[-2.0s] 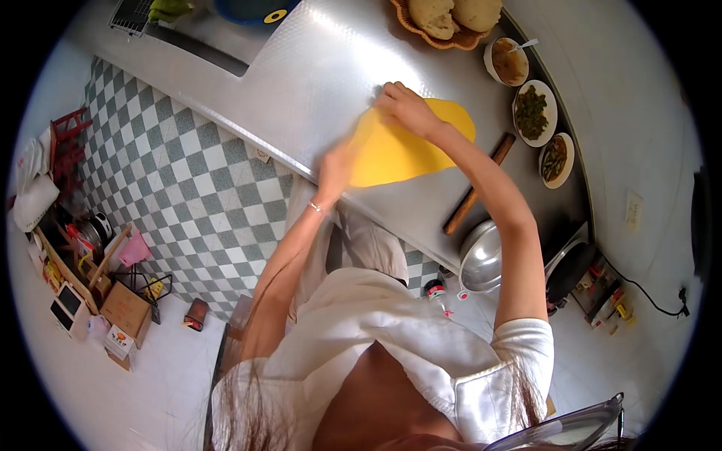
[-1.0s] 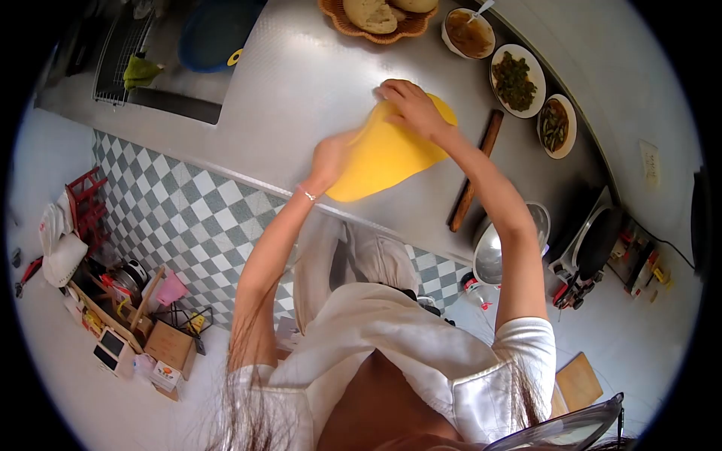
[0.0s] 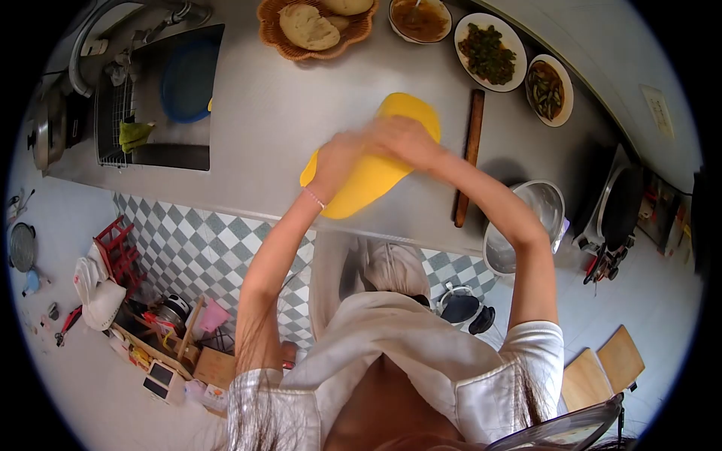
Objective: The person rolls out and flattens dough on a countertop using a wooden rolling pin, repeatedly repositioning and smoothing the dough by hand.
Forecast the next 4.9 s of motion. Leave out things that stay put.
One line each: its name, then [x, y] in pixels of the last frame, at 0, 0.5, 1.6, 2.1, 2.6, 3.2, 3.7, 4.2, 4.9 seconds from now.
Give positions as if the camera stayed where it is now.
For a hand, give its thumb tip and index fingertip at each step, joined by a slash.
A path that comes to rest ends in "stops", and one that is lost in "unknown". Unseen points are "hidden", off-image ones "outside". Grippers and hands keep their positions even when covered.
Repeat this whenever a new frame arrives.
yellow dough sheet: [372, 160] [373, 166] [375, 168] [372, 161] [371, 156] [367, 153] [364, 149] [371, 160] [385, 149]
left hand: [361, 151]/[362, 138] [359, 159]/[362, 141] [408, 131]/[409, 131] [397, 120]/[400, 120] [401, 116]/[402, 103] [322, 151]/[314, 138] [319, 194]/[318, 198] [329, 204]/[330, 208] [345, 173]/[346, 163]
right hand: [375, 149]/[366, 133] [405, 126]/[405, 122] [419, 155]/[422, 151] [413, 167]/[416, 159] [402, 170]/[406, 169] [372, 200]/[380, 201] [346, 213]/[347, 208] [330, 221]/[348, 204] [371, 181]/[372, 177]

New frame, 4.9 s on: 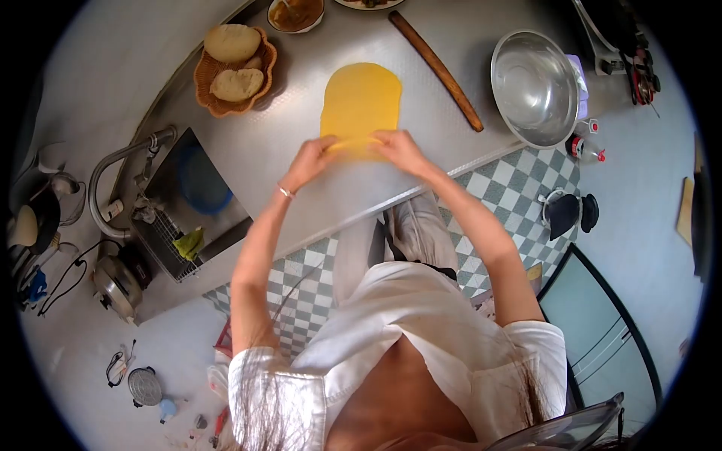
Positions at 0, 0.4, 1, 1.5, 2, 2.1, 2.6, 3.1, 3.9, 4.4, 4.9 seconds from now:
yellow dough sheet: [361, 115] [362, 77] [366, 81] [360, 130] stops
wooden rolling pin: [438, 69] [438, 69] [438, 69] [438, 69] [438, 69] [438, 69] [438, 69] [438, 69] [438, 69] [443, 70] [366, 156]
left hand: [344, 155]/[342, 148] [347, 49]/[350, 45] [364, 57]/[361, 53] [342, 202]/[346, 196] [326, 132]/[332, 140] [325, 131]/[331, 138] [330, 146]/[339, 153] [336, 168]/[341, 169] [369, 164]/[369, 141] [383, 190]/[386, 160] [331, 198]/[336, 185]
right hand: [367, 146]/[368, 143] [377, 42]/[372, 46] [375, 104]/[365, 101] [359, 136]/[353, 126] [346, 149]/[348, 134] [345, 146]/[345, 130] [381, 147]/[366, 148] [373, 174]/[365, 172] [440, 125]/[451, 107] [450, 100]/[461, 84] [398, 166]/[393, 149]

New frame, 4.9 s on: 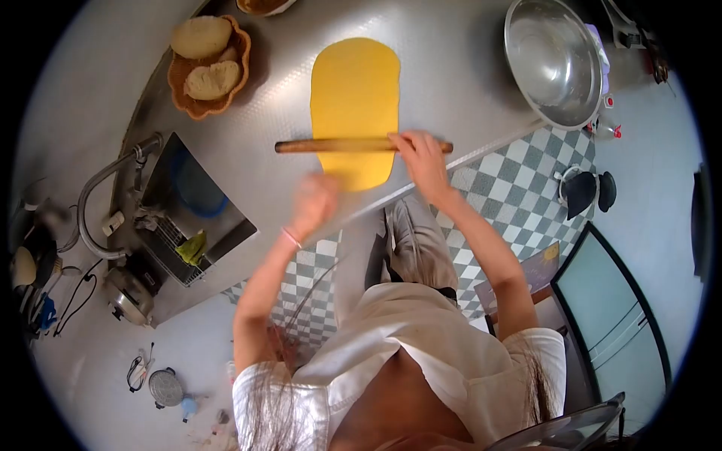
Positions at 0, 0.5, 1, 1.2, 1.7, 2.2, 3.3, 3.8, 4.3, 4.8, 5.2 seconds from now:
wooden rolling pin: [364, 145] [358, 147] [365, 184] [360, 185] [359, 199] [354, 195] [371, 194] [392, 200] [361, 127] [360, 118] [360, 127]
left hand: [329, 194]/[335, 180] [310, 130]/[297, 110] [322, 203]/[323, 183] [319, 180]/[311, 157] [310, 205]/[318, 189] [333, 233]/[324, 220] [376, 218]/[350, 212] [363, 232]/[360, 214] [318, 100]/[302, 72] [313, 98]/[298, 68] [322, 131]/[309, 101]
right hand: [403, 154]/[395, 135] [398, 116]/[410, 93] [402, 201]/[410, 182] [404, 178]/[414, 160] [393, 206]/[401, 192] [377, 178]/[367, 163] [369, 168]/[343, 154] [421, 184]/[411, 171] [396, 101]/[413, 67] [408, 85]/[427, 56] [409, 104]/[421, 77]

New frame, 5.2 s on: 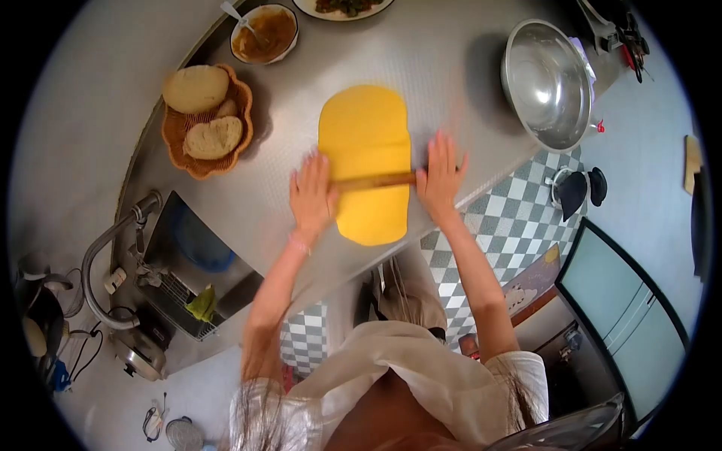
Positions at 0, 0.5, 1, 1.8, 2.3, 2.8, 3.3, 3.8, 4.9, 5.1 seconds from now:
wooden rolling pin: [376, 180] [371, 128] [371, 135] [367, 105] [374, 136] [381, 77] [379, 115] [385, 161] [398, 131] [398, 151]
left hand: [335, 185]/[319, 155] [321, 119]/[303, 86] [325, 124]/[312, 92] [324, 107]/[311, 75] [336, 157]/[326, 125] [342, 70]/[330, 36] [345, 145]/[337, 110] [340, 172]/[331, 140] [361, 138]/[353, 103] [345, 154]/[337, 127]
right hand: [421, 151]/[432, 124] [414, 81]/[428, 49] [413, 106]/[423, 75] [406, 66]/[429, 34] [414, 150]/[424, 117] [413, 66]/[428, 37] [424, 134]/[430, 104] [424, 158]/[433, 129] [432, 140]/[442, 110] [440, 146]/[451, 114]

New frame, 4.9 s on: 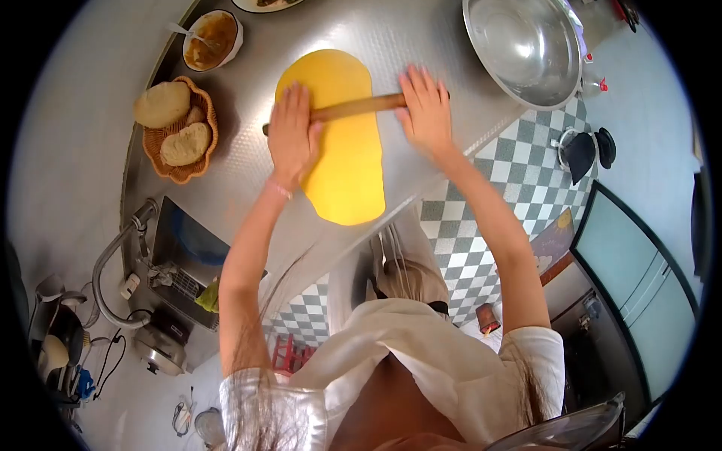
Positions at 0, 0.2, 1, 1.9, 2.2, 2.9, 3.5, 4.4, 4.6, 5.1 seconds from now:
wooden rolling pin: [357, 107] [357, 128] [371, 202] [339, 195] [313, 189] [330, 157] [297, 132] [300, 101] [299, 100] [290, 62]
left hand: [319, 121]/[304, 88] [303, 140]/[293, 115] [333, 205]/[322, 177] [341, 238]/[320, 226] [312, 227]/[288, 226] [335, 209]/[315, 199] [308, 185]/[283, 175] [258, 121]/[245, 109] [264, 110]/[245, 90] [251, 75]/[240, 72]
right hand: [397, 111]/[402, 78] [403, 117]/[409, 81] [407, 187]/[413, 160] [356, 170]/[330, 161] [302, 178]/[271, 161] [345, 121]/[321, 120] [326, 113]/[298, 93] [319, 59]/[318, 20] [334, 67]/[331, 30] [325, 25]/outside

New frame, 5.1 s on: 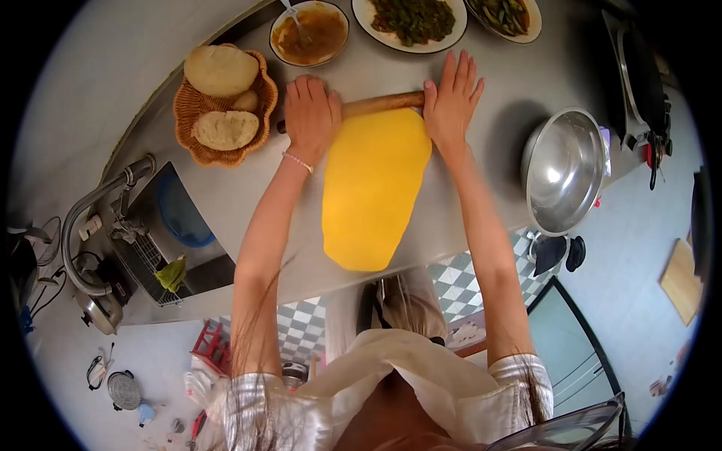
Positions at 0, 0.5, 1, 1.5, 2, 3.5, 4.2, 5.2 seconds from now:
wooden rolling pin: [377, 106] [379, 104] [388, 127] [389, 104] [410, 104] [384, 129] [386, 100] [381, 187]
left hand: [332, 95]/[323, 85] [345, 109]/[330, 104] [346, 100]/[336, 89] [359, 71]/[351, 70] [356, 111]/[350, 91] [346, 108]/[329, 80] [350, 76]/[340, 62] [342, 185]/[337, 153]
right hand: [425, 88]/[448, 61] [427, 104]/[427, 85] [430, 120]/[460, 94] [447, 63]/[470, 50] [457, 121]/[462, 104] [414, 108]/[435, 75] [432, 46]/[463, 21] [426, 190]/[442, 163]

